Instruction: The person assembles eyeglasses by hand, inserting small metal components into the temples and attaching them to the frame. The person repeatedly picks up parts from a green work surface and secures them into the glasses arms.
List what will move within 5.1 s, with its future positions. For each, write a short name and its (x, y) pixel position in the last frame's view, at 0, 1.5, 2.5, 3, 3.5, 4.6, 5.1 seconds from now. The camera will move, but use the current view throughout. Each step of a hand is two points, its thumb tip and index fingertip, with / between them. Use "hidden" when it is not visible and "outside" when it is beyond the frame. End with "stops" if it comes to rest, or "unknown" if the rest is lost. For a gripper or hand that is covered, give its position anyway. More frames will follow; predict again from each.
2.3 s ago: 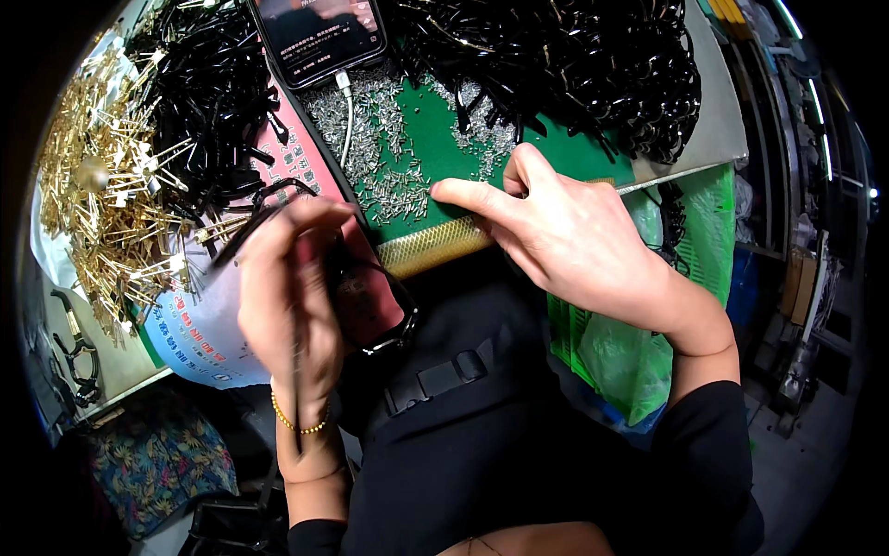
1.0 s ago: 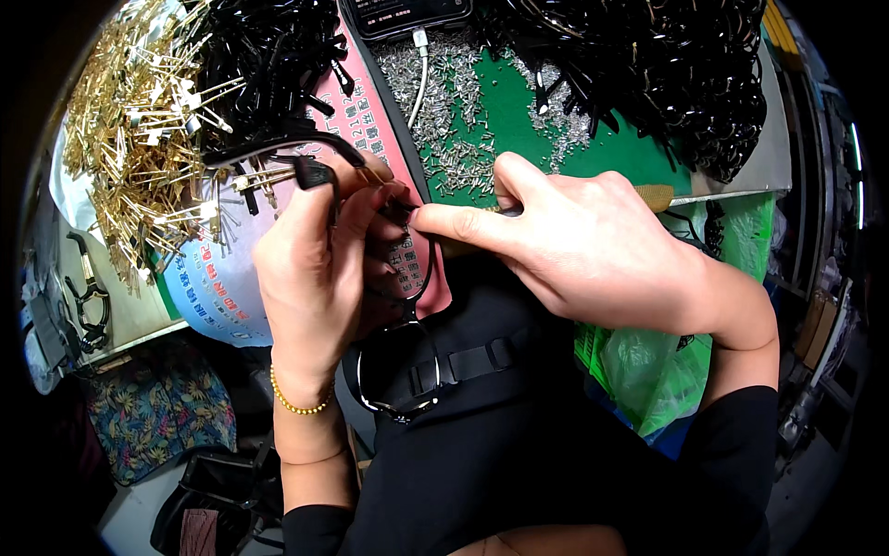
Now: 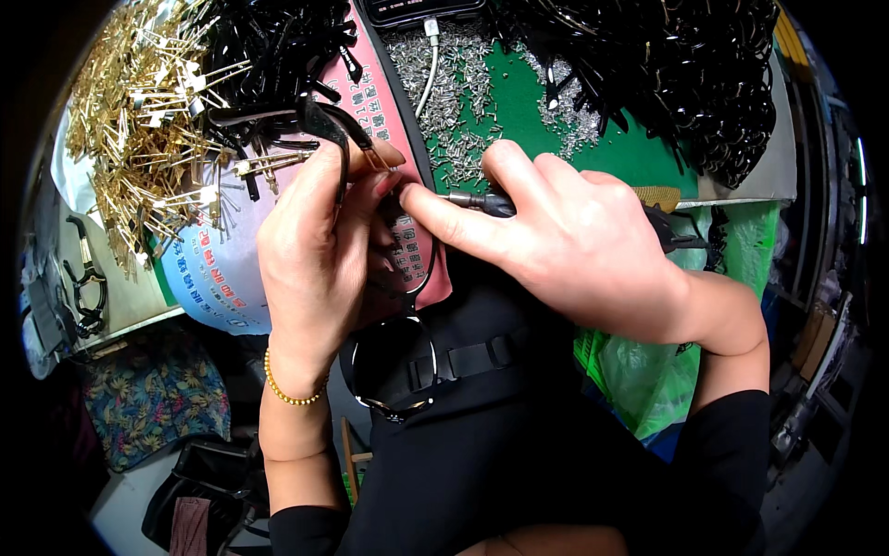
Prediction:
electric screwdriver: (497, 206) (572, 178) (561, 175) hidden hidden (629, 197) (609, 102)
black eyeglass frame: (406, 309) (364, 200) (360, 126) (359, 124) (350, 126) (351, 125) (302, 326)
black and gold temple arm: (322, 111) (263, 31) outside outside (192, 18) (192, 22) hidden
black and gold temple arm: (331, 136) (373, 429) (325, 342) (319, 347) (341, 363) (314, 332) hidden
left hand: (371, 181)/(382, 165) (379, 346)/(364, 355) (392, 266)/(369, 263) (370, 258)/(362, 257) (365, 249)/(364, 234) (351, 245)/(339, 228) (346, 340)/(308, 307)
right hand: (497, 221)/(425, 185) (558, 200)/(491, 149) (555, 199)/(483, 150) (503, 254)/(414, 228) (501, 250)/(422, 225) (455, 245)/(420, 204) (591, 84)/(578, 57)

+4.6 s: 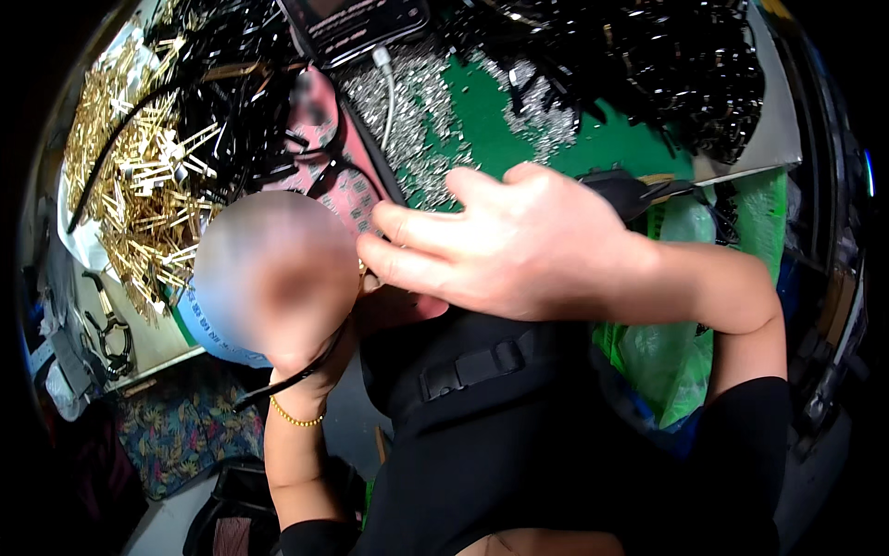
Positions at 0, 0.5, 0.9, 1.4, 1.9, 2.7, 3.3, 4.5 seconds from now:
electric screwdriver: (611, 195) (577, 96) (545, 32) (664, 147) (673, 163) (599, 237) (608, 243) (542, 268)
black eyeglass frame: (331, 160) (299, 362) (117, 361) (116, 347) (116, 347) hidden hidden hidden
black and gold temple arm: hidden hidden hidden hidden (256, 217) (548, 237) (563, 245) (412, 161)
left hand: (348, 273)/(333, 260) (331, 376)/(300, 347) (108, 296)/(105, 302) (161, 280)/(163, 295) (217, 250)/(203, 233) (476, 286)/(482, 265) (503, 286)/(511, 273) (421, 231)/(427, 205)
right hand: (441, 266)/(399, 233) (557, 79)/(537, 55) (570, 44)/(565, 32) (643, 147)/(651, 145) (630, 162)/(635, 162) (533, 246)/(523, 241) (546, 260)/(541, 248) (500, 251)/(457, 203)

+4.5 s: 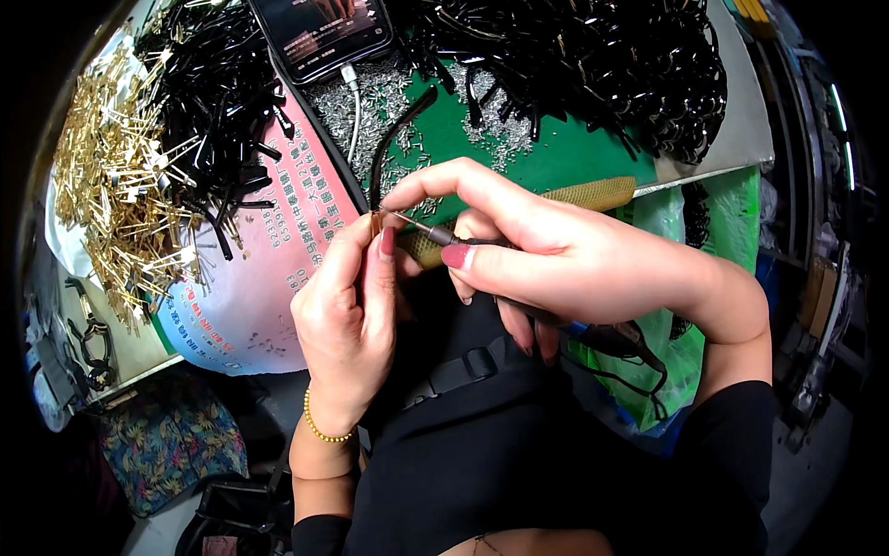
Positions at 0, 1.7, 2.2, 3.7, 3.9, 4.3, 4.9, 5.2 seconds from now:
electric screwdriver: (500, 271) (322, 44) (607, 187) (561, 184) (540, 229) (521, 256) (748, 156) (760, 135)
black and gold temple arm: (378, 174) (178, 134) hidden (379, 241) (429, 242) (443, 248) (216, 226) (202, 226)
black and gold temple arm: hidden hidden hidden (362, 172) (411, 171) (415, 175) (206, 208) (185, 215)
left hand: (386, 240)/(392, 215) (189, 162)/(171, 154) (273, 278)/(266, 249) (382, 256)/(388, 221) (397, 254)/(404, 219) (407, 250)/(403, 215) (266, 248)/(283, 217) (240, 257)/(250, 219)
right hand: (456, 254)/(419, 213) (302, 100)/(317, 74) (574, 193)/(581, 183) (553, 217)/(509, 187) (527, 241)/(473, 195) (487, 263)/(442, 213) (723, 138)/(728, 132) (738, 122)/(750, 113)

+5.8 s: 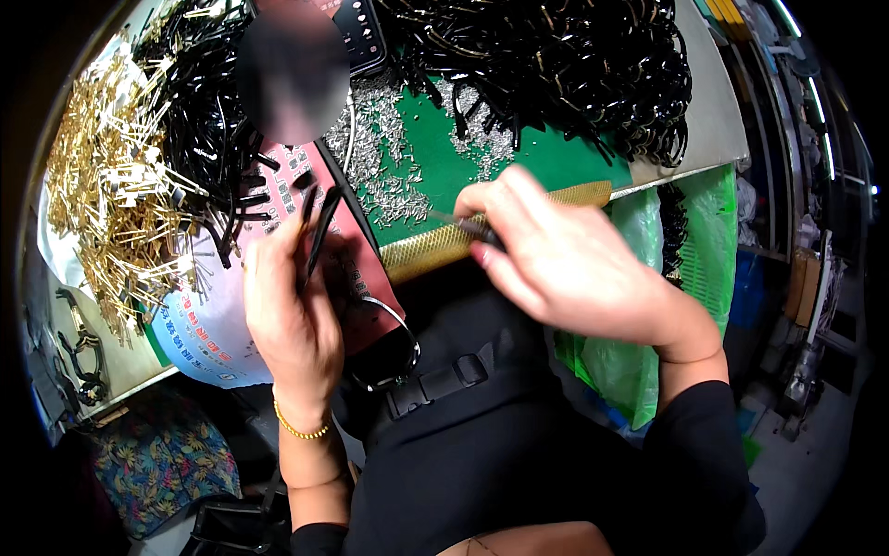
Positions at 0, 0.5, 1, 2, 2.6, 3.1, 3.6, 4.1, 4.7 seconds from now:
electric screwdriver: (486, 236) (516, 185) (490, 200) (434, 232) (426, 224) (419, 223) (518, 179) (501, 189) hidden
black eyeglass frame: (364, 313) (364, 313) (354, 344) (366, 346) (363, 340) (359, 342) (327, 224) (327, 224) (309, 187)
black and gold temple arm: (322, 229) (157, 261) (296, 203) (335, 240) (297, 202) (305, 199) (250, 251) (208, 301) (291, 377)
black and gold temple arm: (306, 222) (118, 257) (238, 193) hidden (258, 170) (273, 155) (186, 126) (186, 126) (196, 80)
left hand: (297, 241)/(307, 207) (205, 240)/(216, 204) (302, 235)/(307, 209) (317, 245)/(315, 228) (316, 232)/(318, 217) (318, 230)/(318, 212) (170, 200)/(166, 151) (243, 293)/(237, 273) (336, 301)/(326, 305)
right hand: (482, 253)/(463, 210) (505, 212)/(455, 179) (498, 240)/(416, 206) (452, 253)/(373, 244) (432, 247)/(356, 233) (402, 239)/(363, 210) (505, 208)/(454, 176) (500, 210)/(430, 183) (446, 272)/(366, 262)

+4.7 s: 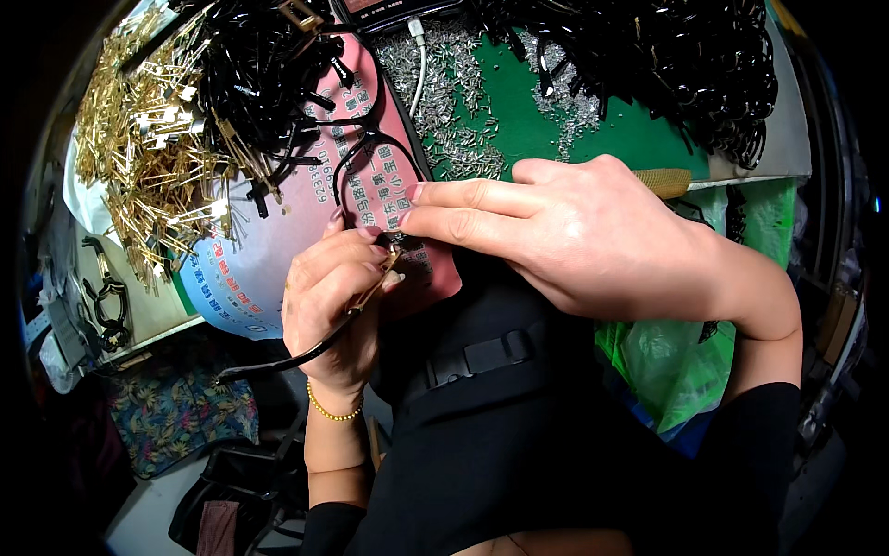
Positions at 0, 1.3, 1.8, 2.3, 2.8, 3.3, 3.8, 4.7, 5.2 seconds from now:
electric screwdriver: hidden hidden (642, 185) (505, 27) (669, 68) (658, 142) (629, 160) (589, 130) (658, 169)
black eyeglass frame: (364, 132) (361, 130) (367, 129) (254, 319) (113, 313) (121, 326) hidden hidden hidden
stack of assembled eyeglasses: (107, 303) (107, 303) (107, 303) (107, 303) (107, 303) (121, 322) (109, 269) (782, 102) (787, 133)
black and gold temple arm: (326, 343) (358, 359) (346, 340) (206, 118) hidden hidden hidden hidden hidden
black and gold temple arm: (229, 7) (216, 23) (213, 28) (106, 276) hidden hidden hidden hidden hidden
left hand: (386, 261)/(374, 267) (380, 257)/(381, 253) (381, 255)/(372, 253) (316, 285)/(282, 278) (128, 272)/(111, 285) (126, 319)/(125, 323) (93, 306)/(77, 301) (802, 183)/(794, 128) (246, 152)/(227, 139)
right hand: (513, 243)/(426, 222) (518, 242)/(433, 224) (478, 245)/(440, 211) (524, 36)/(547, 30) (627, 66)/(640, 74) (623, 143)/(633, 146) (584, 165)/(578, 149) (552, 128)/(538, 131) (617, 182)/(612, 169)

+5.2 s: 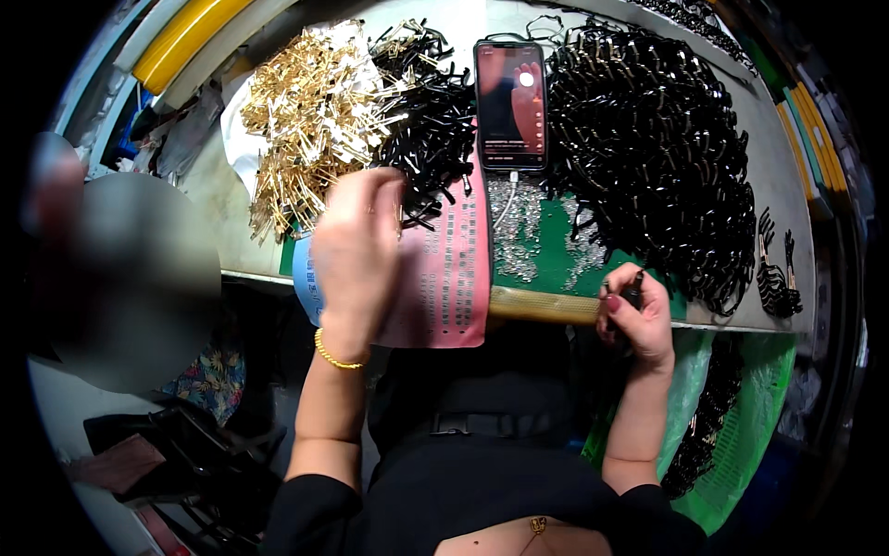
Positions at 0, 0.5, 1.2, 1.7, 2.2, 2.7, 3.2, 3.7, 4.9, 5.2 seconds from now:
electric screwdriver: (632, 295) (602, 306) (586, 346) (576, 350) (587, 368) (629, 297) (626, 293) (577, 316) (441, 215) (555, 266)
gold metal temple piece: hidden hidden (505, 321) (502, 331) (514, 352) (499, 302) (537, 275) (503, 283) (362, 217) (379, 209)
black plastic temple tip: hidden (558, 297) (539, 330) (533, 336) (549, 359) (522, 247) (560, 224) (537, 233) (402, 200) (423, 188)
left hand: (407, 196)/(401, 183) (422, 250)/(439, 235) (486, 311)/(501, 302) (483, 332)/(498, 313) (494, 358)/(501, 353) (501, 311)/(510, 290) (539, 289)/(544, 265) (504, 292)/(516, 284) (379, 199)/(377, 200) (395, 198)/(381, 195)
right hand: (602, 298)/(602, 292) (561, 312)/(552, 290) (546, 345)/(535, 321) (536, 354)/(522, 327) (550, 369)/(553, 352) (610, 313)/(597, 283) (609, 311)/(591, 277) (563, 317)/(543, 281) (463, 237)/(463, 219) (529, 278)/(527, 264)

